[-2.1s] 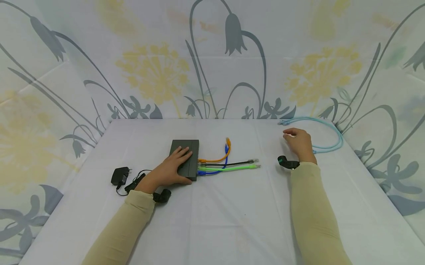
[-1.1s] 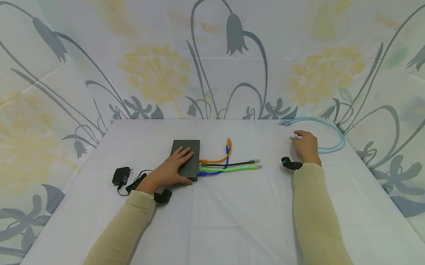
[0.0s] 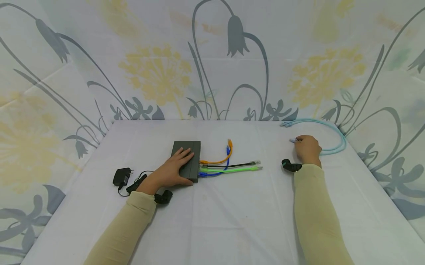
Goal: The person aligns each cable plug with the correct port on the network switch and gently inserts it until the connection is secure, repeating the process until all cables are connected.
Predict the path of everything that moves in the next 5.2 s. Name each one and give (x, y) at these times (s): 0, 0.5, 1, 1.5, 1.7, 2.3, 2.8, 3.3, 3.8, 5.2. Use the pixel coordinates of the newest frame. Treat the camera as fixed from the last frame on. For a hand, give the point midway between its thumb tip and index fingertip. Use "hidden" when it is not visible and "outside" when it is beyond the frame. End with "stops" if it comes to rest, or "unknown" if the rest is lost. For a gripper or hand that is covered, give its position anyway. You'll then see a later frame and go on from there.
light blue ethernet cable: (341, 134) (338, 135) (332, 136) (327, 138) (324, 139) (317, 140) (310, 142) (302, 142) (296, 142) (277, 140)
right hand: (298, 140) (295, 139) (290, 138) (283, 138) (280, 139) (271, 141) (264, 142) (258, 142) (250, 144) (235, 149)

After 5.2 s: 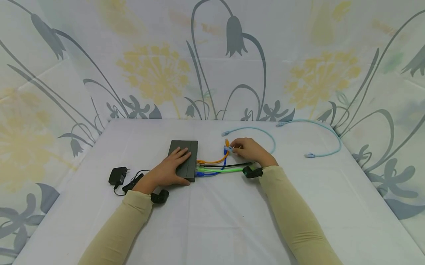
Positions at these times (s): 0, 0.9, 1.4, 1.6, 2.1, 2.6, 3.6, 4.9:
light blue ethernet cable: (274, 141) (261, 141) (259, 140) (255, 139) (250, 140) (250, 139) (249, 135) (247, 135)
right hand: (233, 148) (222, 152) (217, 153) (216, 153) (210, 156) (207, 156) (204, 157) (202, 156)

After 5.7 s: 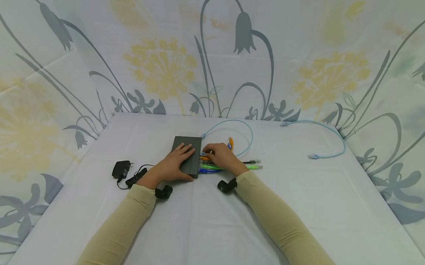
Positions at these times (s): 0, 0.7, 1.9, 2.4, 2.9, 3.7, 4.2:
right hand: (206, 153) (205, 153) (215, 152) (225, 147) (236, 143) (255, 140) (271, 141)

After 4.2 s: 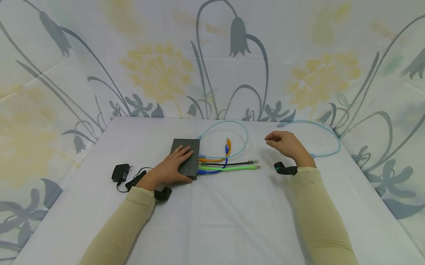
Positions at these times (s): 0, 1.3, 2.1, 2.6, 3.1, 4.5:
right hand: (267, 141) (298, 147) (310, 149) (312, 151) (312, 154) (307, 152)

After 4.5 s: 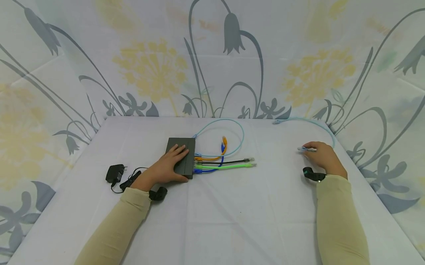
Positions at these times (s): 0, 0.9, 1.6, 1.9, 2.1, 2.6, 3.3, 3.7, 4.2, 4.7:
light blue ethernet cable: (325, 127) (321, 132) (309, 135) (305, 136) (304, 137) (299, 137) (292, 137) (288, 137) (283, 138) (278, 138)
right hand: (303, 149) (290, 145) (277, 142) (272, 143) (269, 144) (262, 142) (256, 144) (253, 145) (248, 147) (243, 147)

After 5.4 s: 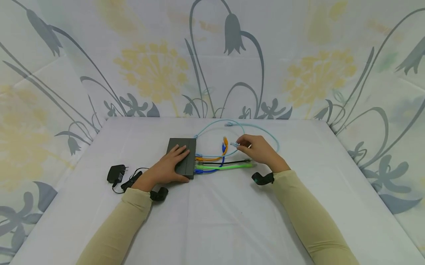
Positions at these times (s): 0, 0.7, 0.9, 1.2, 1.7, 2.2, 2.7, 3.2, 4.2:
light blue ethernet cable: (274, 137) (266, 136) (264, 136) (261, 135) (256, 135) (251, 133) (249, 132) (246, 128) (245, 125)
right hand: (238, 146) (231, 145) (228, 145) (224, 146) (218, 147) (214, 147) (210, 147) (207, 148) (205, 149)

